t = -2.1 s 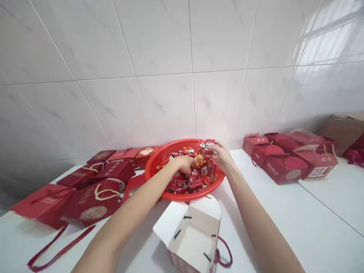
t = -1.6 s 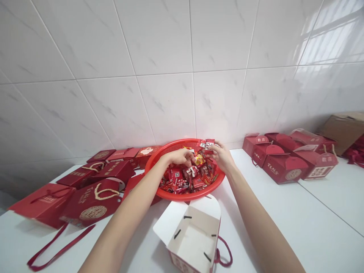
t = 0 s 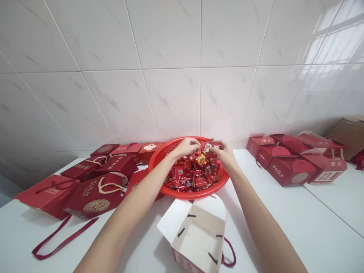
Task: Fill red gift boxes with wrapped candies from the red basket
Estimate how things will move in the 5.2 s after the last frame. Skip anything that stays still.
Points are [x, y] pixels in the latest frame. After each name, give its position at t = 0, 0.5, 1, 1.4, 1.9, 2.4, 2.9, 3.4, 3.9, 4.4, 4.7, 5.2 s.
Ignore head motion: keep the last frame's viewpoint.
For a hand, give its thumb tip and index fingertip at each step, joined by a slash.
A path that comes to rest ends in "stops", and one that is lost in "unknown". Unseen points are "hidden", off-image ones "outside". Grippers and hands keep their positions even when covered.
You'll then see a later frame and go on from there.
red gift box with dark red cord handles: [198, 238] [198, 238] [198, 238] [201, 241] [199, 251] [201, 253] [205, 257] [211, 268] outside [196, 264] [194, 265] outside
bunch of red and white wrapped candies: [211, 148] [212, 146] [216, 147] [215, 173] [199, 248] [201, 270] [201, 270] hidden hidden hidden hidden hidden
small red and gold wrapped candy: hidden hidden [202, 169] outside hidden hidden hidden hidden hidden hidden hidden hidden
left hand: [202, 149]/[202, 149] [209, 180]/[212, 181] [201, 172]/[205, 170] [179, 260]/[186, 230] outside/[183, 211] outside/[181, 215] outside/[189, 229] outside/[208, 263] outside/[196, 257] outside/[190, 240] [188, 271]/[188, 234] outside/[177, 227]
right hand: [207, 147]/[211, 143] [210, 146]/[213, 142] [215, 146]/[219, 142] [215, 173]/[215, 164] [194, 222]/[192, 221] [187, 240]/[182, 224] [217, 231]/[219, 202] [215, 228]/[211, 214] [214, 255]/[193, 246] [215, 234]/[207, 233] [214, 244]/[222, 253] [201, 256]/[203, 238]

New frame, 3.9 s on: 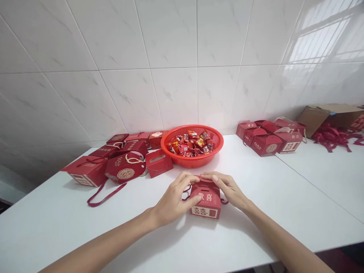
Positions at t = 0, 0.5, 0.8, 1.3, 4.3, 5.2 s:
red gift box with dark red cord handles: [205, 199] [201, 192] [200, 192] [201, 191] hidden [278, 148]
red gift box with round gold emblem and tan rope handles: [125, 167] [125, 167] [125, 167] [125, 167] [126, 170] [185, 192]
left hand: [201, 194]/[201, 182] [198, 191]/[197, 180] [197, 190]/[195, 178] [189, 171]/[191, 160] [127, 171]/[133, 164] [167, 188]/[171, 190]
right hand: [211, 176]/[199, 179] [212, 172]/[207, 178] [212, 175]/[216, 184] [205, 162]/[205, 162] [246, 157]/[249, 149] [212, 186]/[206, 171]

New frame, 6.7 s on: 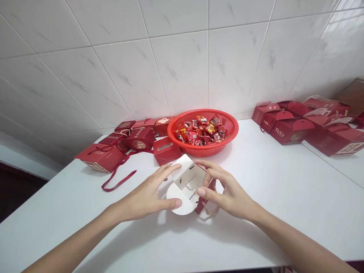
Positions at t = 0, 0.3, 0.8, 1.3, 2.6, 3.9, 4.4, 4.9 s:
red gift box with round gold emblem and tan rope handles: [192, 187] [198, 185] [198, 184] [202, 182] [197, 174] [203, 178] stops
red candy packet with gold print: hidden hidden hidden hidden hidden [239, 157] [236, 159] [233, 160]
left hand: [181, 200]/[181, 166] [185, 199]/[180, 163] [189, 198]/[183, 166] [194, 194]/[185, 165] [199, 139]/[195, 129] [234, 160]/[244, 159] [200, 130]/[202, 132] [187, 132]/[192, 134]
right hand: [195, 195]/[204, 194] [211, 206]/[201, 163] [210, 206]/[207, 158] [218, 201]/[206, 161] [220, 181]/[211, 160] [240, 157]/[230, 171] [237, 155]/[228, 162] [232, 155]/[229, 167]

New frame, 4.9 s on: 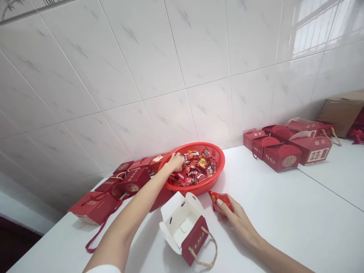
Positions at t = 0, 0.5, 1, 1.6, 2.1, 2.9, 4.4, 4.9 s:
dark red candy packets with white labels: hidden hidden hidden hidden hidden [183, 165] [169, 188] [182, 224]
left hand: [179, 169]/[185, 170] [188, 177]/[191, 170] [190, 166]/[194, 164] [189, 165]/[194, 159] [198, 178]/[203, 174] [186, 170]/[189, 168] [176, 187]/[187, 180] [188, 201]/[192, 203]

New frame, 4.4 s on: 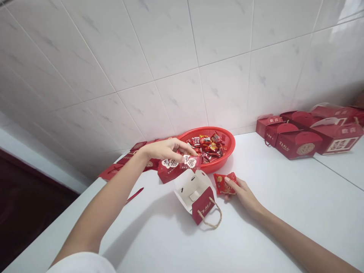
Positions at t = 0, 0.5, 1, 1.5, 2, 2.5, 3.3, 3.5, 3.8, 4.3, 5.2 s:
red gift box with round gold emblem and tan rope handles: [196, 197] [196, 197] [196, 199] [193, 202] [196, 200] [195, 205] [196, 205] [196, 206] [195, 207] [187, 210] [208, 206]
red candy packet with gold print: [225, 184] [226, 184] [234, 170] [193, 200] [193, 200] hidden hidden hidden hidden hidden hidden
dark red candy packets with white labels: [181, 162] [192, 192] [194, 205] hidden hidden hidden hidden hidden hidden hidden hidden
left hand: [188, 162]/[197, 158] [198, 174]/[202, 177] [181, 200]/[186, 182] [182, 214]/[183, 176] [185, 210]/[188, 179] [186, 202]/[190, 183] [188, 203]/[193, 193] [189, 204]/[193, 193] [188, 204]/[190, 196] [158, 191]/[176, 173] [173, 229]/[184, 194]
right hand: [224, 177]/[224, 187] [223, 178]/[223, 188] [232, 163]/[229, 165] [191, 174]/[192, 167] [207, 190]/[205, 174] [206, 195]/[200, 189] [209, 189]/[210, 192] [207, 191]/[211, 194] [207, 197]/[209, 189] [209, 180]/[209, 165] [216, 172]/[215, 163]

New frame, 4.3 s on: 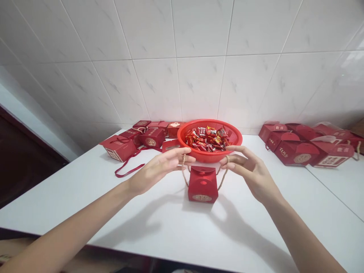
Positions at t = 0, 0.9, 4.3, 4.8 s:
red gift box with round gold emblem and tan rope handles: [202, 185] [220, 185] hidden hidden
left hand: [181, 162]/[193, 152] [187, 198]/[198, 172] [140, 144]/[143, 140] [119, 143]/[97, 139]
right hand: [226, 163]/[225, 151] [235, 157]/[234, 150] unknown

